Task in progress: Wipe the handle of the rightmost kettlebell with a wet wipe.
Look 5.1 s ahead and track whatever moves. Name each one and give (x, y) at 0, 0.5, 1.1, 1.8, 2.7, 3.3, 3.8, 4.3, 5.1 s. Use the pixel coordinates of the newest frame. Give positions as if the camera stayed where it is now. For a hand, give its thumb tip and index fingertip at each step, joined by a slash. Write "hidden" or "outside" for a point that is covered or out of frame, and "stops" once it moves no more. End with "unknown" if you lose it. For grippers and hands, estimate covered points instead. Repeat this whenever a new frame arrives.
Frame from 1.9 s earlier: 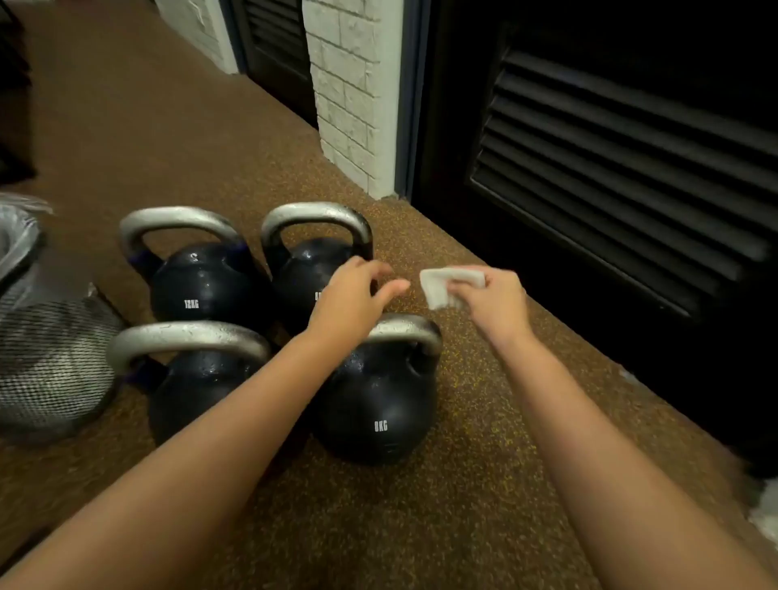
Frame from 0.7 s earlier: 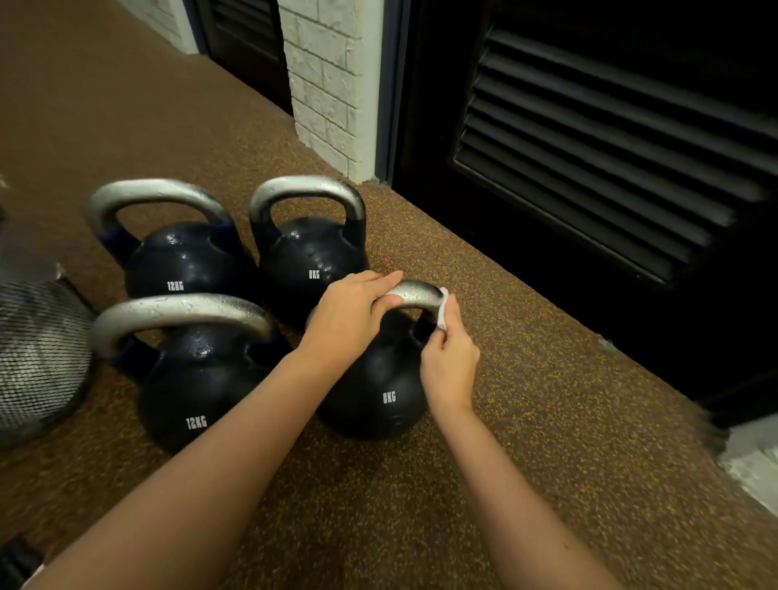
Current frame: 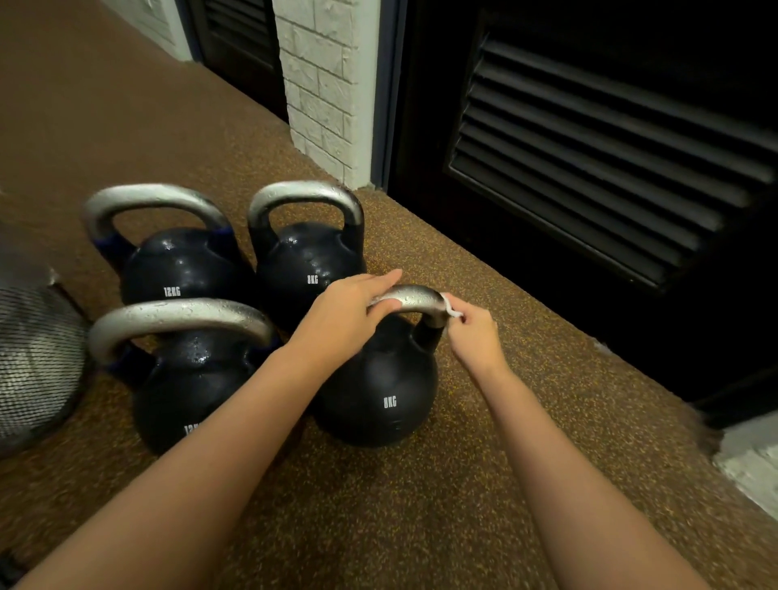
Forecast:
white wet wipe: (452, 310) (444, 308) (443, 310) (441, 306) (434, 333) (434, 326) (422, 320) (426, 321) (449, 304)
left hand: (393, 299)/(397, 265) (382, 306)/(388, 274) (381, 305)/(386, 273) (377, 309)/(383, 272) (360, 338)/(362, 296) (361, 332)/(360, 297) (358, 333)/(360, 297) (360, 333)/(362, 301) (358, 328)/(357, 296)
right hand: (451, 315)/(432, 289) (447, 331)/(442, 290) (437, 338)/(453, 298) (441, 332)/(446, 286) (429, 343)/(450, 313) (418, 331)/(417, 344) (405, 320)/(414, 341) (417, 323)/(423, 340) (449, 315)/(432, 286)

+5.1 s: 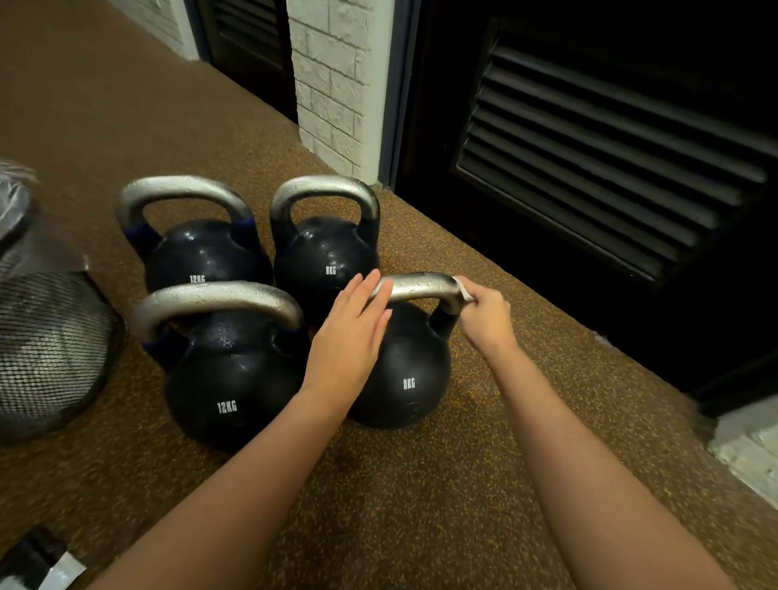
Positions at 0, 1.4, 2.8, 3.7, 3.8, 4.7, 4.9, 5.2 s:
white wet wipe: (464, 292) (459, 284) (448, 299) (454, 283) (465, 294) (462, 302) (463, 294) (451, 282)
right hand: (465, 302)/(449, 276) (475, 296)/(453, 271) (451, 332)/(445, 288) (471, 302)/(452, 271) (478, 312)/(461, 278) (466, 331)/(467, 290) (469, 308)/(457, 279) (463, 297)/(443, 266)

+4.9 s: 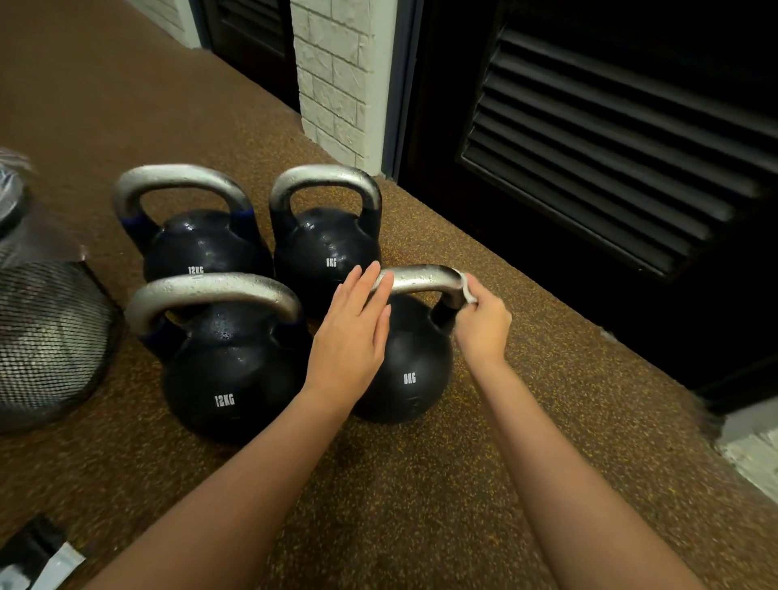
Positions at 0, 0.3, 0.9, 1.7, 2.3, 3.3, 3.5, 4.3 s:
white wet wipe: (466, 288) (454, 275) (456, 305) (453, 272) (437, 270) (423, 266) (438, 274) (436, 279)
right hand: (472, 302)/(460, 272) (466, 291)/(445, 259) (456, 337)/(463, 293) (474, 287)/(443, 267) (455, 295)/(436, 255) (447, 303)/(424, 257) (456, 320)/(438, 273) (450, 334)/(434, 281)

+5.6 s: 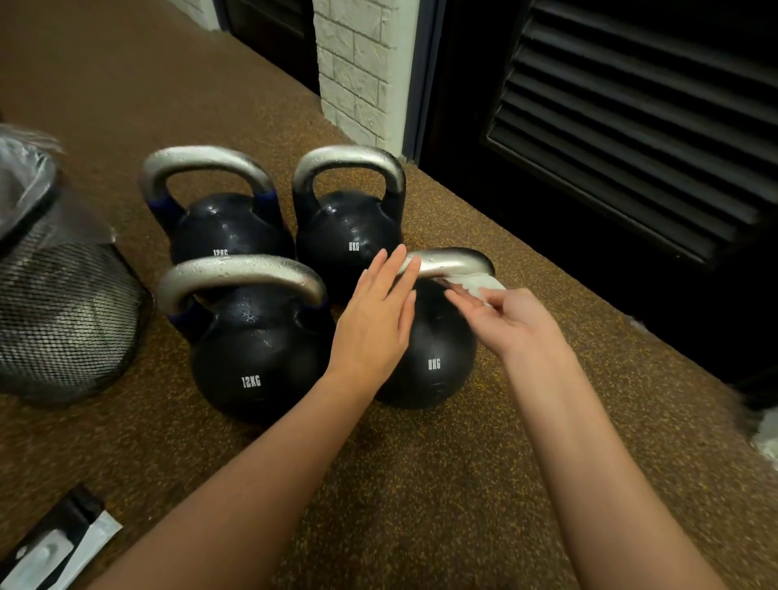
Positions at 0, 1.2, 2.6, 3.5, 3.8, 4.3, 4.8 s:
white wet wipe: (474, 286) (448, 253) (459, 253) (456, 258) (458, 260) (454, 310) (461, 286)
right hand: (471, 298)/(460, 291) (463, 281)/(447, 241) (483, 284)/(458, 238) (471, 319)/(457, 257) (466, 317)/(458, 257) (454, 321)/(450, 283) (456, 291)/(452, 288)

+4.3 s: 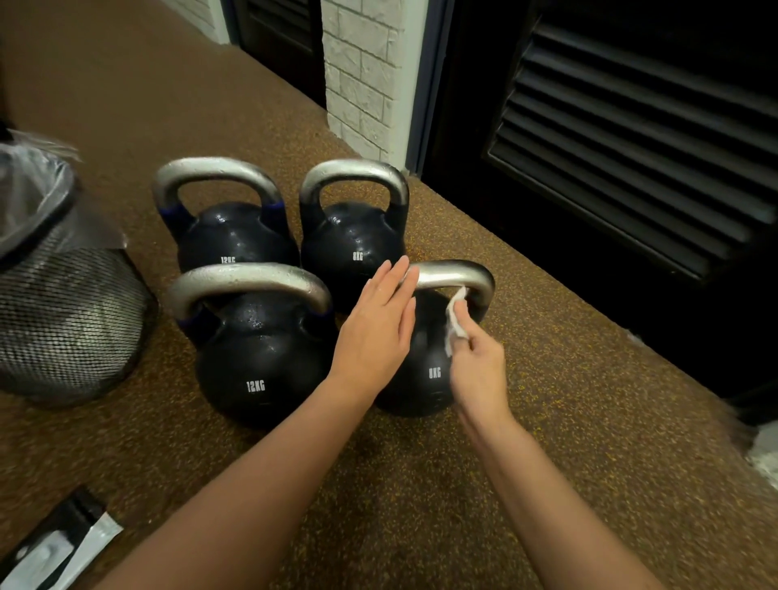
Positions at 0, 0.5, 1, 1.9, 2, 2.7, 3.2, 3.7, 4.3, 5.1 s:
white wet wipe: (455, 320) (462, 297) (466, 297) (452, 264) (447, 264) (457, 268) (479, 270) (465, 270) (478, 280) (427, 272)
left hand: (412, 300)/(410, 264) (412, 301)/(410, 265) (412, 301)/(410, 265) (411, 304)/(410, 266) (411, 304)/(410, 266) (412, 303)/(409, 267) (413, 304)/(410, 266) (414, 304)/(412, 268) (413, 303)/(411, 265) (410, 301)/(410, 246)
right hand: (455, 330)/(451, 294) (457, 301)/(453, 299) (460, 307)/(457, 302) (467, 289)/(454, 250) (465, 294)/(453, 251) (472, 298)/(458, 253) (493, 288)/(469, 259) (475, 296)/(467, 251) (460, 313)/(468, 269) (425, 291)/(454, 221)

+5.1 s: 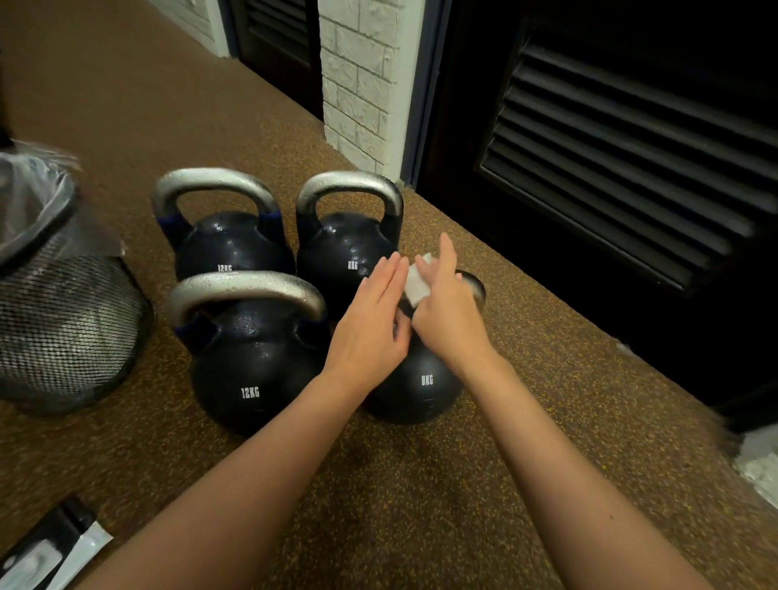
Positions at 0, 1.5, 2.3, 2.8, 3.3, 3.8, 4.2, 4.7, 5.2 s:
white wet wipe: (419, 281) (426, 274) (416, 270) (418, 276) (408, 260) (408, 295) (424, 298) (411, 324) (410, 288)
left hand: (403, 309)/(403, 256) (424, 282)/(422, 270) (415, 271)/(412, 294) (418, 283)/(413, 278) (409, 255)/(390, 283) (388, 326)/(412, 291) (400, 334)/(425, 295) (396, 347)/(421, 309) (393, 303)/(407, 271)
right hand: (417, 299)/(445, 231) (472, 283)/(446, 258) (465, 284)/(442, 256) (446, 267)/(439, 263) (453, 259)/(440, 272) (459, 257)/(439, 259) stops

